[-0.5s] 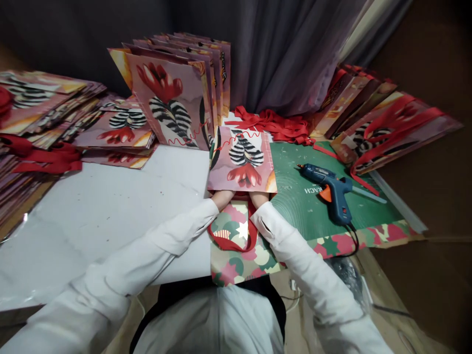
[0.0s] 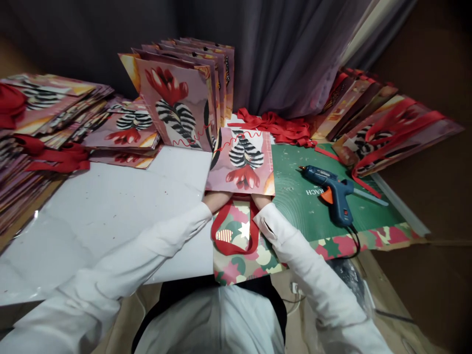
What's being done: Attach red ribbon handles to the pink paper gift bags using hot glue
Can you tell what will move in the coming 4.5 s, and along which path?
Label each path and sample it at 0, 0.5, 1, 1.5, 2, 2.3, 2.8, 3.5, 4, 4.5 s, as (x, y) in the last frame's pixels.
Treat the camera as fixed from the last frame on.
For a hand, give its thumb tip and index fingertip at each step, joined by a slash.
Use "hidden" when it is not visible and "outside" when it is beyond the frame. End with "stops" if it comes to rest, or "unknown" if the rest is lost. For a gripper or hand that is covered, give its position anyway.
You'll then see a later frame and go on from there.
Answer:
pink paper gift bag: (241, 163) (243, 162) (242, 163) (241, 165) (240, 158) (241, 160) (243, 162) (238, 174) (242, 178) (243, 183)
red ribbon handle: (233, 249) (234, 249) (235, 251) (238, 250) (240, 242) (243, 233) (236, 227) (235, 225) (233, 225) (239, 237)
left hand: (234, 181)/(235, 168) (238, 189)/(242, 172) (228, 198)/(235, 192) (222, 202)/(226, 198) (216, 190)/(222, 183) (210, 183)/(212, 186) (232, 192)/(238, 187) (206, 200)/(213, 206) (203, 206)/(217, 204) (181, 224)/(210, 216)

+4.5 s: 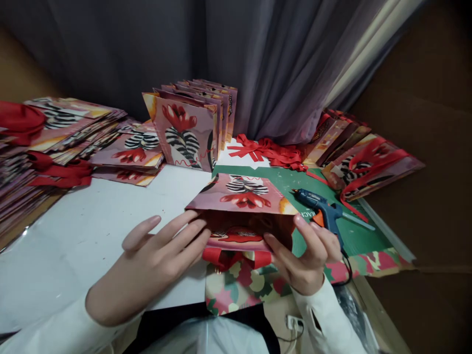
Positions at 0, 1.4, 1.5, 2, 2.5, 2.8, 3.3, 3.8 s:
pink paper gift bag: (242, 206) (238, 198) (239, 198) (234, 197) (233, 197) (234, 197) (240, 204) (245, 206)
red ribbon handle: (236, 260) (243, 252) (243, 251) (226, 271) (227, 263) (233, 259) (231, 266) (238, 265)
left hand: (183, 245)/(209, 237) (232, 239)/(245, 223) (231, 239)/(244, 223) unknown
right hand: (267, 242)/(268, 238) (257, 236)/(246, 227) (258, 235)/(249, 223) (262, 230)/(253, 231) (249, 235)/(242, 229) (265, 229)/(256, 226) (277, 240)/(267, 237) (283, 243)/(270, 237)

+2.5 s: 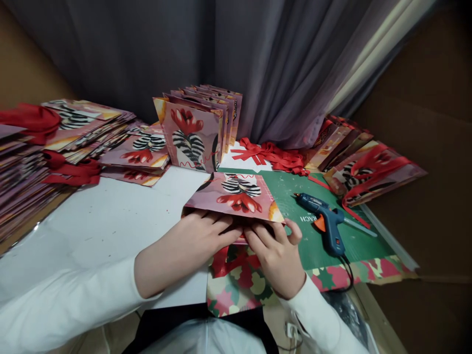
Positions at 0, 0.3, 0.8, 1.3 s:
pink paper gift bag: (236, 200) (237, 199) (243, 206) (248, 209)
red ribbon handle: (229, 264) (235, 260) (233, 267) (240, 266)
left hand: (221, 237)/(241, 229) (212, 229)/(225, 228) (220, 246)/(215, 244) (195, 251)/(216, 252)
right hand: (251, 237)/(244, 230) (267, 232)/(258, 228) (279, 243)/(269, 239) (285, 246)/(272, 239)

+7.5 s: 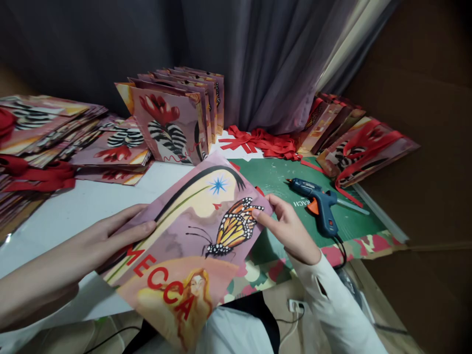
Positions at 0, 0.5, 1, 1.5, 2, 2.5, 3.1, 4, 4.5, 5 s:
pink paper gift bag: (190, 241) (192, 236) (217, 207) (240, 211) (225, 199) (243, 212) (216, 216) (253, 194) (258, 203) (232, 195)
red ribbon handle: (260, 195) (264, 198) (289, 194) (308, 207) (286, 214) (306, 239) (301, 242) (308, 233) (297, 248) (277, 251)
left hand: (152, 216)/(149, 203) (159, 207)/(161, 209) (196, 179)/(193, 169) (225, 177)/(227, 176) (277, 221)/(272, 188) (273, 190)/(264, 157) outside/(277, 342) (262, 309)/(288, 274) (258, 303)/(278, 265) (207, 237)/(225, 225)
right hand: (252, 211)/(255, 212) (270, 203)/(264, 205) (294, 202)/(293, 190) (291, 232)/(304, 208) (270, 235)/(288, 220) (282, 257)/(309, 243) (286, 256)/(299, 227) (295, 246)/(297, 251) (280, 250)/(274, 252) (281, 245)/(291, 223)

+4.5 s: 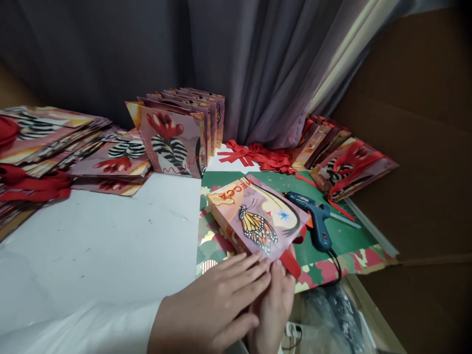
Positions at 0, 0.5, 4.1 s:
pink paper gift bag: (254, 216) (230, 208) (226, 184)
red ribbon handle: (292, 262) (273, 264) (235, 179)
left hand: (254, 321)/(274, 280) (203, 251)/(222, 239) (241, 223)/(248, 221)
right hand: (276, 265)/(271, 267) (277, 259)/(286, 236) (244, 190)/(242, 187)

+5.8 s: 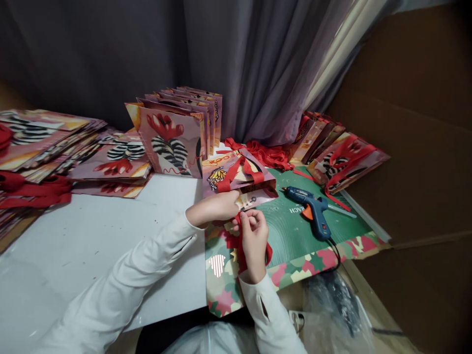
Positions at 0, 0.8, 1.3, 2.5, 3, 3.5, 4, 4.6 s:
red ribbon handle: (254, 254) (260, 253) (241, 237) (259, 249) (231, 241) (238, 251) (249, 243) (249, 244)
right hand: (242, 212)/(244, 217) (243, 210)/(243, 218) (244, 236)/(241, 248) (274, 246)/(270, 251) (232, 214)/(232, 224) (248, 220)/(243, 223) (261, 215)/(258, 224) (260, 213)/(258, 223)

